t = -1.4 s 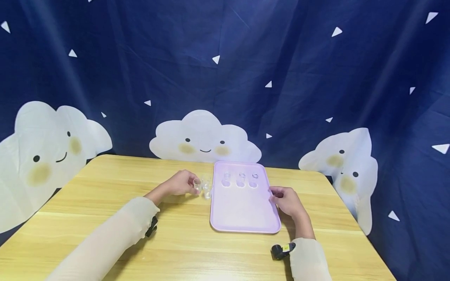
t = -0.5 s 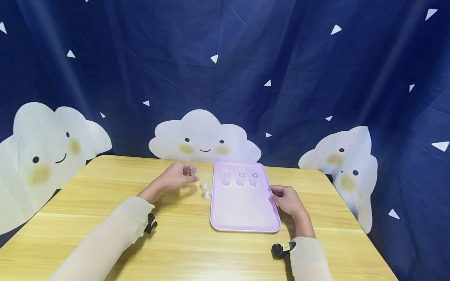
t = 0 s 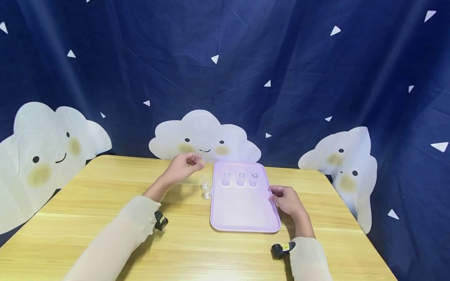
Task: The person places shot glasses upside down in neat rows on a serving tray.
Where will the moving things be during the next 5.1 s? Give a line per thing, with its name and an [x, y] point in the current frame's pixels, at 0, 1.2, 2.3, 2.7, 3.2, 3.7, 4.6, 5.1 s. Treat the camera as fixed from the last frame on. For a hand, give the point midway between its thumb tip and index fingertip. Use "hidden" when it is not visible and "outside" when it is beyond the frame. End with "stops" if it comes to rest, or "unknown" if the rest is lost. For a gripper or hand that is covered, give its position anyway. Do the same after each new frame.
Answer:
clear shot glass: [200, 162] [236, 164] [259, 173] [257, 180] [257, 184] [253, 186] [253, 187] [256, 190]
left hand: [202, 164] [236, 165] [259, 177] [257, 183] [256, 186] [255, 189] stops

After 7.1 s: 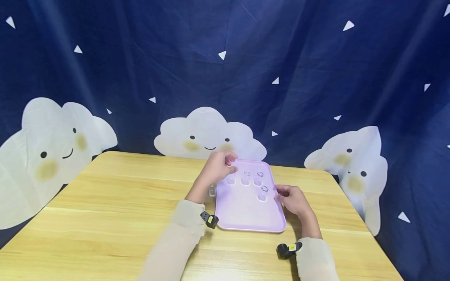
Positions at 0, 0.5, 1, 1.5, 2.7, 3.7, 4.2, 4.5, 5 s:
clear shot glass: [209, 183] [209, 183] [209, 183] [209, 183] [210, 181] [206, 171] [209, 164] [215, 161] [226, 162]
left hand: [236, 164] [220, 166] [207, 170] [206, 178] [208, 184] [205, 172] [210, 167] [217, 166] [228, 166]

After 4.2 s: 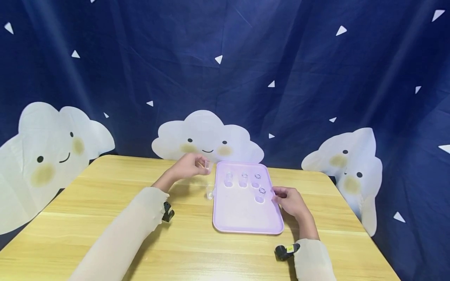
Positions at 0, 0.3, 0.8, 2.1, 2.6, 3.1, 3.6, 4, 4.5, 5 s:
clear shot glass: [207, 166] [213, 163] [224, 164] [242, 179] [243, 180] [240, 181] [242, 184] [244, 187] [245, 191] [246, 195]
left hand: [208, 169] [214, 169] [226, 168] [241, 181] [240, 182] [242, 184] [245, 187] [247, 189] [247, 191] [247, 193]

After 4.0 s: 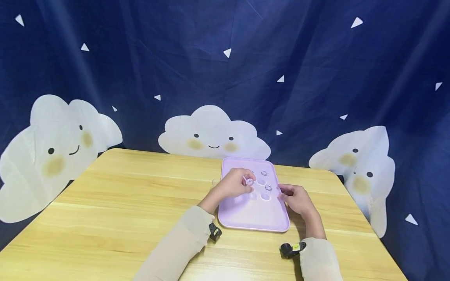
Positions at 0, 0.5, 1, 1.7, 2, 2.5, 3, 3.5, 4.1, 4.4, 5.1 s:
left hand: [253, 186] [254, 188] [253, 190] [252, 189] [252, 188] [251, 183] [239, 171] [226, 172] [217, 182] [216, 189] [215, 192]

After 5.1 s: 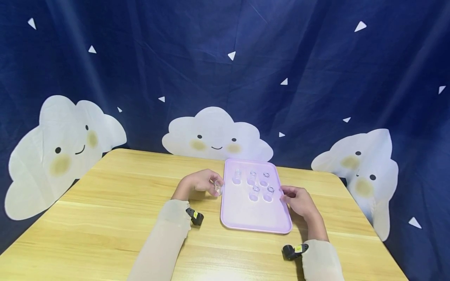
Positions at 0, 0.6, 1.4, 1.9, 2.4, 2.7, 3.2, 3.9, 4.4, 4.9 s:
clear shot glass: [218, 187] [218, 187] [219, 178] [221, 177] [222, 178] [223, 177] [225, 177] [229, 178] stops
left hand: [218, 192] [218, 192] [219, 182] [222, 181] [224, 182] [223, 181] [225, 180] [227, 180] stops

